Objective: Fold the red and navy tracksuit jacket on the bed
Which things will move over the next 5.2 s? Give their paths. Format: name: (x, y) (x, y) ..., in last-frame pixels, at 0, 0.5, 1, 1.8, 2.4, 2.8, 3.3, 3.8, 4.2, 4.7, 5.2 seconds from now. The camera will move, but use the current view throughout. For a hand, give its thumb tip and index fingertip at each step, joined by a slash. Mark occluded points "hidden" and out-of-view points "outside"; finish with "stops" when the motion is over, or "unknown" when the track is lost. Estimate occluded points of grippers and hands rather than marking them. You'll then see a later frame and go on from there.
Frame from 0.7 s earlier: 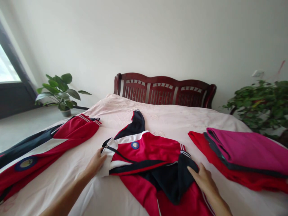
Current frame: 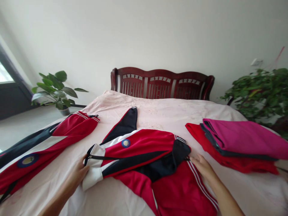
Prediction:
red and navy tracksuit jacket: (146, 166) (150, 164) (148, 163) (149, 154) (150, 157) (150, 157) (149, 159) (149, 162) (146, 157) (147, 158) (147, 167)
left hand: (91, 166)/(91, 153) (93, 166)/(96, 153) (104, 139)/(100, 138) (116, 126)/(114, 124) (124, 156)/(124, 146) (122, 159)/(124, 151) (110, 172)/(122, 167) (97, 188)/(111, 182) (118, 198)/(127, 175) (108, 193)/(115, 189) (122, 196)/(117, 197)

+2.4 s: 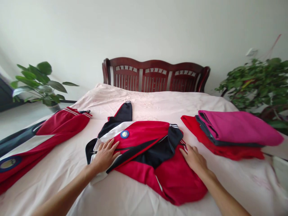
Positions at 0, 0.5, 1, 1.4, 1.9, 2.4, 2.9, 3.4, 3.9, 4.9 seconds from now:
red and navy tracksuit jacket: (146, 152) (146, 152) (145, 155) (144, 157) (141, 152) (143, 152) (142, 162) (143, 155) (142, 154) (144, 155)
left hand: (119, 152)/(119, 142) (117, 156)/(119, 147) (104, 170)/(116, 164) (90, 188)/(105, 180) (113, 194)/(122, 171) (102, 191)/(109, 187) (115, 195)/(111, 196) (116, 146)/(118, 141) (113, 122)/(108, 124) (119, 143)/(119, 134)
right hand: (183, 147)/(187, 144) (189, 144)/(188, 143) unknown

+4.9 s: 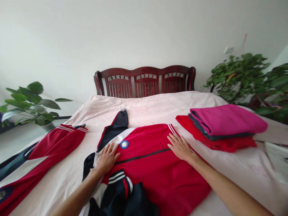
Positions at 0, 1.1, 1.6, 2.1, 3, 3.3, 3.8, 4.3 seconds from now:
red and navy tracksuit jacket: (145, 162) (146, 166) (147, 169) (148, 166) (142, 160) (142, 161) (143, 160) (141, 158)
left hand: (118, 153)/(117, 144) (115, 194)/(116, 192) (76, 156)/(71, 154) outside/(106, 208) (97, 180)/(101, 182) (103, 194)/(99, 179) (90, 197)/(96, 182) (90, 192)/(97, 178)
right hand: (169, 143)/(167, 136) (167, 169)/(160, 161) (174, 201)/(165, 186) (211, 197)/(198, 182) (182, 151)/(181, 153) (184, 165)/(181, 155) (184, 156)/(182, 156) (183, 154)/(181, 155)

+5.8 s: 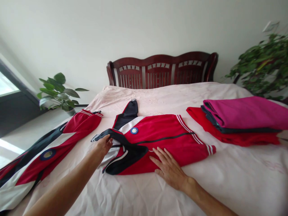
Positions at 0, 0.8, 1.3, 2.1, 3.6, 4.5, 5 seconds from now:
left hand: (111, 131)/(109, 133) (118, 149)/(119, 148) (107, 149)/(108, 151) (108, 156)/(109, 159) (106, 163)/(109, 163) (105, 164)/(109, 163) (147, 164)/(148, 150)
right hand: (156, 168)/(149, 156) (153, 163)/(149, 152) (195, 147)/(191, 138) (196, 136)/(193, 135) unknown

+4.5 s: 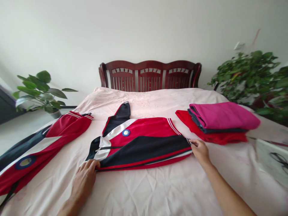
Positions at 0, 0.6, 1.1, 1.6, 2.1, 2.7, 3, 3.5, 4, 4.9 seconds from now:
red and navy tracksuit jacket: (142, 145) (141, 144) (141, 144) (141, 144) (141, 144) (141, 144) (141, 144) (141, 144) (140, 139) (142, 142)
left hand: (94, 168)/(99, 167) (139, 165)/(139, 151) (113, 164)/(113, 151) (110, 165)/(110, 153) (115, 146)/(117, 143) (131, 145)/(135, 139) (126, 149)/(130, 142) (115, 130)/(113, 125) (115, 125)/(113, 124) (117, 130)/(117, 130)
right hand: (193, 143)/(189, 140) (156, 149)/(153, 140) (169, 147)/(167, 138) (183, 142)/(181, 136) (187, 140)/(186, 138) (186, 141)/(186, 137) (185, 143)/(183, 137) (170, 127)/(167, 124) (154, 120)/(149, 117) (166, 127)/(161, 127)

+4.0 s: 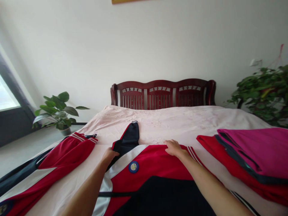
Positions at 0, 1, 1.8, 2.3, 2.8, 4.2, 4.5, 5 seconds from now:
red and navy tracksuit jacket: (152, 182) (157, 193) (154, 190) (154, 190) (158, 192) (158, 192) (159, 190) (159, 186)
left hand: (120, 153)/(118, 151) (121, 163)/(121, 163) (121, 174)/(127, 172) (119, 177)/(123, 178) (118, 184)/(122, 184) (146, 172)/(145, 165) (148, 192)/(152, 169) (135, 171)/(144, 164)
right hand: (169, 148)/(162, 143) (189, 164)/(181, 162) unknown

